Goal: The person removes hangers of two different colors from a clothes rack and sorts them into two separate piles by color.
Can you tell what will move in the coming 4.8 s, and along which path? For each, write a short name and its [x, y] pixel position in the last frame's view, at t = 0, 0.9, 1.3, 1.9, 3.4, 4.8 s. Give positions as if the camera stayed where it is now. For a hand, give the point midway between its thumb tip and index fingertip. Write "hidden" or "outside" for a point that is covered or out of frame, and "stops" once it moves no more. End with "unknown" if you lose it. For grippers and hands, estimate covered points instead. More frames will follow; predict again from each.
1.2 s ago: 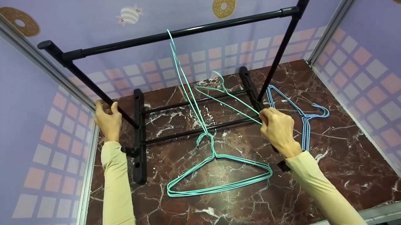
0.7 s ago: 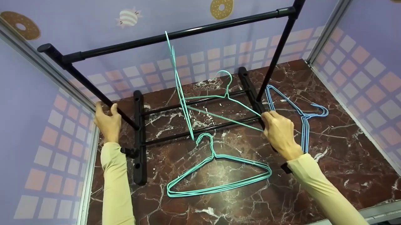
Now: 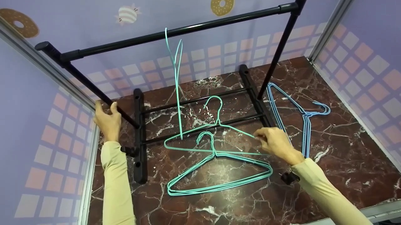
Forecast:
mint green wire hanger: [217, 135] [213, 161] [214, 164] [215, 167] [215, 167] hidden
right hand: [254, 135] [247, 154] [248, 157] [248, 156] [223, 124] [162, 97]

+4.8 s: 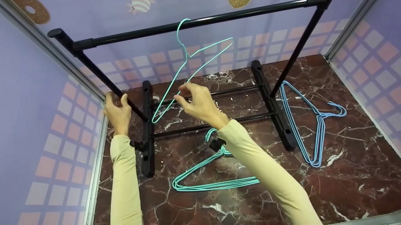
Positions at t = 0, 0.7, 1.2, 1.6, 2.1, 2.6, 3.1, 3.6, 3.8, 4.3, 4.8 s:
mint green wire hanger: [190, 70] [195, 70] [196, 57] [202, 62] [203, 88] [215, 101] [221, 121] [224, 149] [224, 153] [223, 163] [223, 163]
right hand: [175, 91] [172, 92] [187, 95] [209, 101] [236, 101] [250, 103] [255, 119] [258, 144] [259, 149] [258, 157] [255, 155]

